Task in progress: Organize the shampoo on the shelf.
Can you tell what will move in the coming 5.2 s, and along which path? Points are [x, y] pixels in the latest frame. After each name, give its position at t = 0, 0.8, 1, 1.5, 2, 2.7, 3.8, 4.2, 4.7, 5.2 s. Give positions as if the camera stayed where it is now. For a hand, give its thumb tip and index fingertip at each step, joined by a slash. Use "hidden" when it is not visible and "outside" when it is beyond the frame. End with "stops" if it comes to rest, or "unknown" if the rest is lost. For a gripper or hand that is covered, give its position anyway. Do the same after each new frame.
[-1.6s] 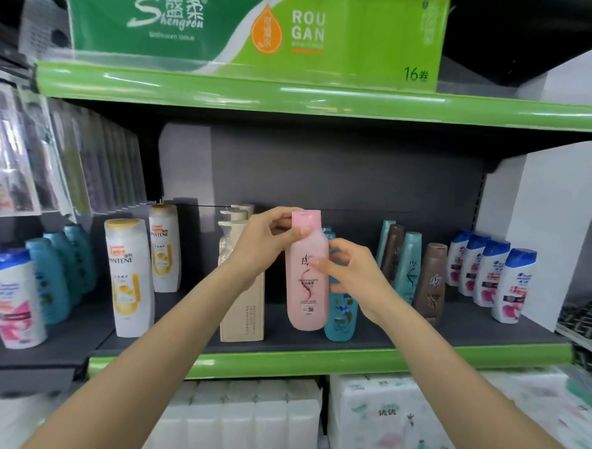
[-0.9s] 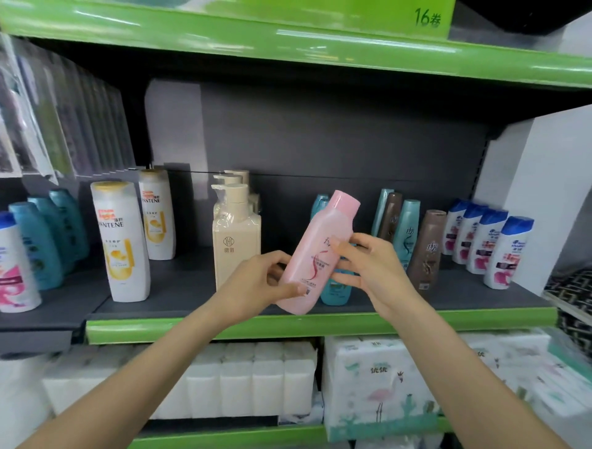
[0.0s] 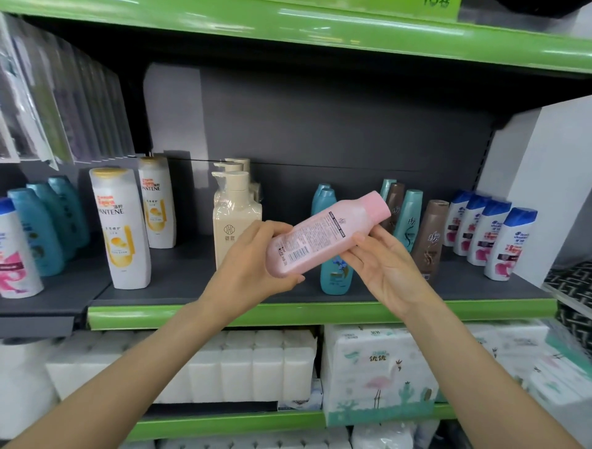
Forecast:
pink shampoo bottle: [326, 236] [332, 235] [326, 236] [310, 225] [310, 231] [319, 225] [329, 213] [332, 212] [334, 239] [334, 239]
blue shampoo bottle: [324, 203] [324, 203] [324, 203] [324, 203] [324, 203] [324, 203] [324, 203] [328, 194] [416, 178] [455, 205]
left hand: [303, 278]/[293, 229] [311, 257]/[322, 249] [320, 242]/[325, 226] [314, 225]/[309, 203] [312, 232]/[305, 216] [324, 228]/[321, 210] [329, 197]/[331, 190] [330, 196]/[330, 193] [350, 185]/[346, 179] [377, 189]/[380, 185]
right hand: [354, 235]/[342, 214] [360, 204]/[346, 201] [341, 209]/[344, 198] [351, 201]/[351, 193] [340, 214]/[339, 207] [341, 216]/[337, 209] [332, 194]/[329, 186] [338, 193]/[339, 191] [389, 168]/[388, 165] [400, 178]/[398, 177]

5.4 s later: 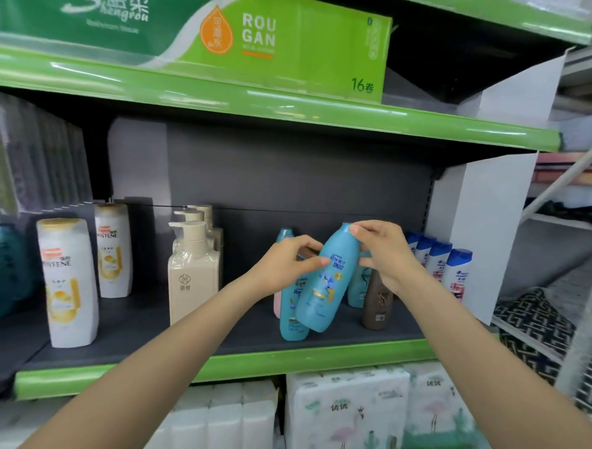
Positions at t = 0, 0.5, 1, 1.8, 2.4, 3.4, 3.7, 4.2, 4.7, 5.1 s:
blue shampoo bottle: [328, 279] [290, 280] [277, 281] [278, 268] [240, 271] [252, 241] [262, 260] [262, 268] [272, 266] [273, 264]
left hand: [329, 259]/[329, 252] [289, 291]/[285, 266] [260, 268]/[270, 274] [265, 288]/[258, 256] [255, 268]/[263, 280] [263, 233]/[253, 217] [262, 255]/[255, 243] [269, 251]/[258, 231] [282, 245]/[277, 237] [277, 239]/[276, 233]
right hand: [351, 226]/[344, 228] [335, 241]/[332, 244] [348, 237]/[341, 227] [340, 244]/[328, 239] [307, 237]/[299, 234] [293, 228]/[293, 224] [288, 237]/[286, 239] stops

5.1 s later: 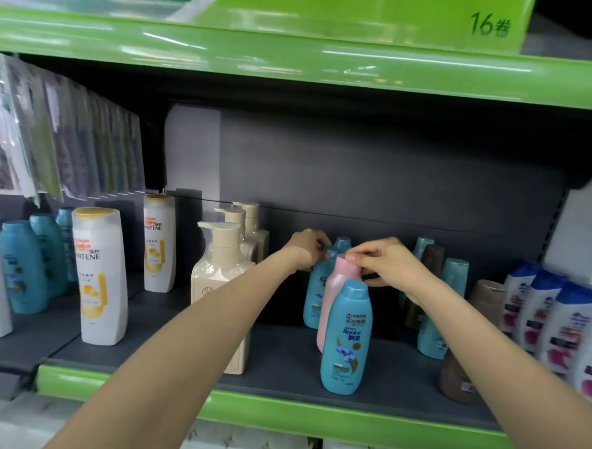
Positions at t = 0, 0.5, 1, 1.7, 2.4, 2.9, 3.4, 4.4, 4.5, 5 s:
blue shampoo bottle: [317, 290] [324, 288] [325, 278] stops
blue shampoo bottle: [341, 245] [341, 245] [341, 245] [357, 258] [450, 356] outside hidden outside outside [365, 352]
left hand: [330, 252]/[329, 244] [333, 252]/[336, 244] [335, 241]/[334, 242] [338, 241]/[334, 249] [395, 276]/[396, 267] outside/[420, 435] outside outside/[321, 373] outside/[321, 382] [295, 323]/[324, 371]
right hand: [345, 257]/[341, 255] [345, 256]/[341, 253] [351, 239]/[355, 231] [348, 245]/[352, 241] [436, 248]/[428, 259] [561, 309]/[538, 325] outside [580, 430]/[532, 368] [563, 411]/[519, 354] [421, 293]/[412, 264]

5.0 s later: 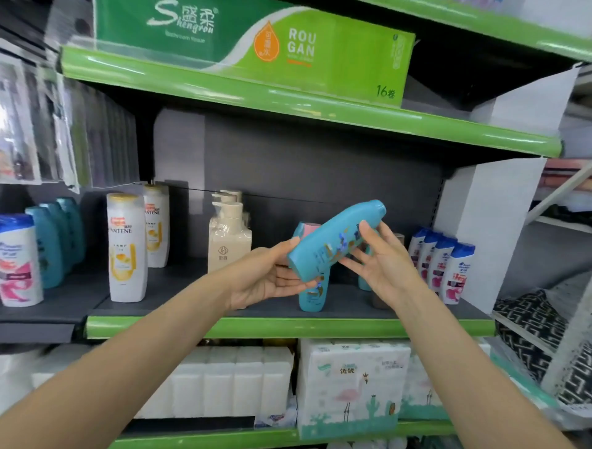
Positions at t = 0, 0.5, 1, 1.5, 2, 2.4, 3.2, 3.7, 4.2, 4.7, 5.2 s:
blue shampoo bottle: [337, 240] [339, 196] [325, 205] [318, 235] [310, 225] [306, 225] [295, 227] stops
left hand: [303, 240]/[314, 267] [289, 210]/[295, 214] [303, 216]/[296, 225] [305, 221]/[300, 227] [303, 220]/[301, 227] [304, 221]/[302, 227] [300, 216]/[298, 220] [277, 206]/[283, 208] [217, 229]/[211, 218] [228, 251]/[218, 224] [210, 234]/[206, 201]
right hand: [357, 223]/[352, 212] [354, 187]/[368, 183] [324, 197]/[334, 185] [313, 233]/[317, 225] [305, 223]/[306, 218] [305, 221]/[306, 218] [305, 211]/[306, 209] [293, 194]/[282, 191] [231, 231]/[236, 218] [231, 242]/[240, 223] [224, 226]/[235, 207]

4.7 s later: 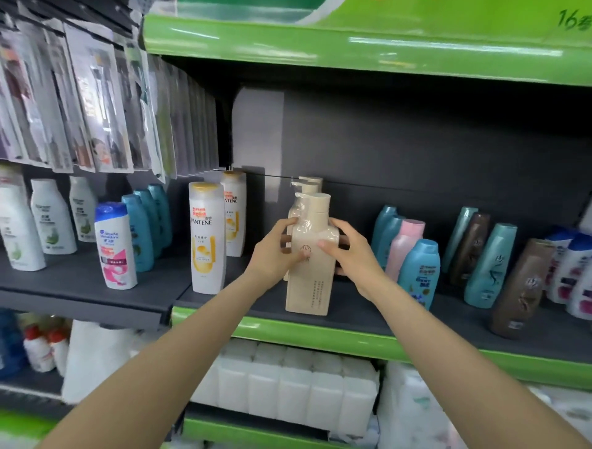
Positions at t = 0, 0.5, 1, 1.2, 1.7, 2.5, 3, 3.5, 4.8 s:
beige pump bottle: [312, 257] [302, 240] [287, 281] [292, 285] [310, 280] [281, 275] [270, 270] [283, 266] [291, 255]
left hand: [311, 250]/[299, 217] [295, 233]/[291, 192] [266, 302]/[267, 266] [275, 303]/[275, 249] [245, 341]/[255, 287] [242, 325]/[237, 260] [234, 318]/[229, 259] [234, 289]/[259, 295] [286, 264]/[287, 221]
right hand: [315, 240]/[324, 216] [312, 223]/[324, 200] [308, 266]/[324, 238] [302, 272]/[323, 253] [341, 272]/[350, 256] [311, 267]/[316, 261] [309, 274]/[311, 254] [308, 256]/[304, 244] [296, 247]/[298, 234]

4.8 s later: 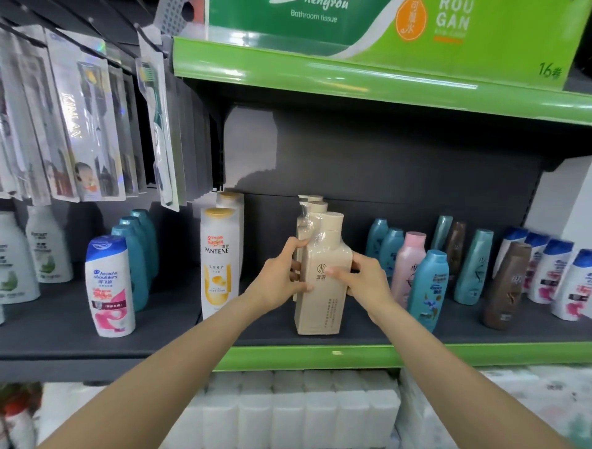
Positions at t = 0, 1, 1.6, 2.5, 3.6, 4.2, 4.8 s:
beige pump bottle: [309, 222] [309, 222] [299, 256] [387, 278] [392, 351] [413, 336] [426, 333]
left hand: [314, 287]/[310, 243] [333, 219]/[333, 205] [327, 222]/[329, 212] [333, 217]/[337, 208] [375, 338]/[371, 333] [422, 347]/[391, 313] [420, 369]/[378, 316]
right hand: [324, 269]/[327, 257] [342, 207]/[342, 205] [316, 211]/[317, 207] [386, 208]/[392, 216] [411, 338]/[413, 313] [409, 293]/[418, 298] [442, 301]/[432, 304]

